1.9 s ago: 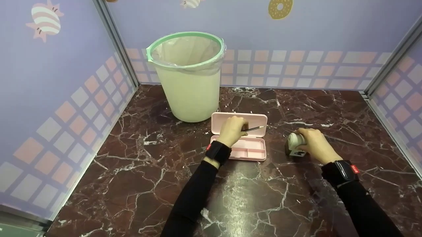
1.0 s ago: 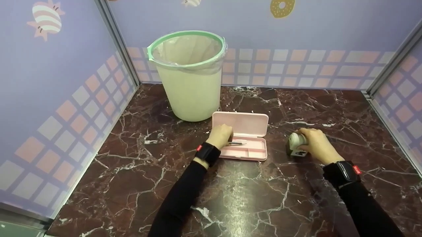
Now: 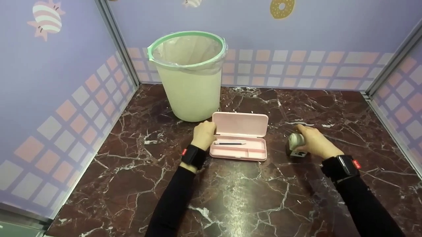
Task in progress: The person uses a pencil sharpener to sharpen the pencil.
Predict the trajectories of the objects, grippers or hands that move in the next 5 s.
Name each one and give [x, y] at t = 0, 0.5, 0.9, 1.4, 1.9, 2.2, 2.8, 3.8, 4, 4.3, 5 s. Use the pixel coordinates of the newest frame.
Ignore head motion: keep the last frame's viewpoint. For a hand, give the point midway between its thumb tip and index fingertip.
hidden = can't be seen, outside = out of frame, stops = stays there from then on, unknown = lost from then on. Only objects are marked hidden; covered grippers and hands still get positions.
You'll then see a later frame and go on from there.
pink pencil case: [239, 136] [239, 136] [237, 137] [225, 137] stops
pale green pencil sharpener: [297, 145] [297, 145] [297, 145] [297, 145] [297, 145] [298, 144] [297, 145] [281, 137] [279, 136] [275, 137] [274, 146]
left hand: [213, 134] [208, 139] [205, 138] [195, 139] [216, 135] [241, 137] [266, 139] [272, 140] [271, 139] stops
right hand: [291, 137] [268, 146] [261, 149] [251, 149] [276, 139] [288, 137] [295, 139] [281, 133] [279, 130] [280, 127] [274, 141]

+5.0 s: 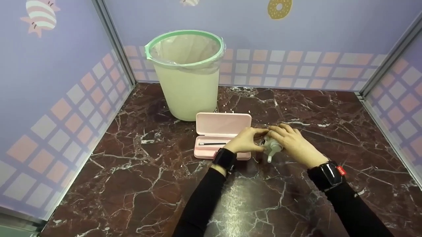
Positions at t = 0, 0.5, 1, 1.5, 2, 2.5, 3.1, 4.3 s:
pale green pencil sharpener: [272, 145] [274, 138] [272, 134] [268, 132] [269, 132] [259, 128] [263, 132] hidden
clear shavings drawer: hidden hidden hidden [282, 135] [283, 135] [281, 132] [284, 114] hidden
left hand: [265, 137] [269, 137] [264, 136] [260, 135] [260, 135] [253, 132] [255, 135] unknown
right hand: [271, 141] [272, 136] [271, 130] [270, 133] [270, 135] [282, 131] [284, 111] unknown

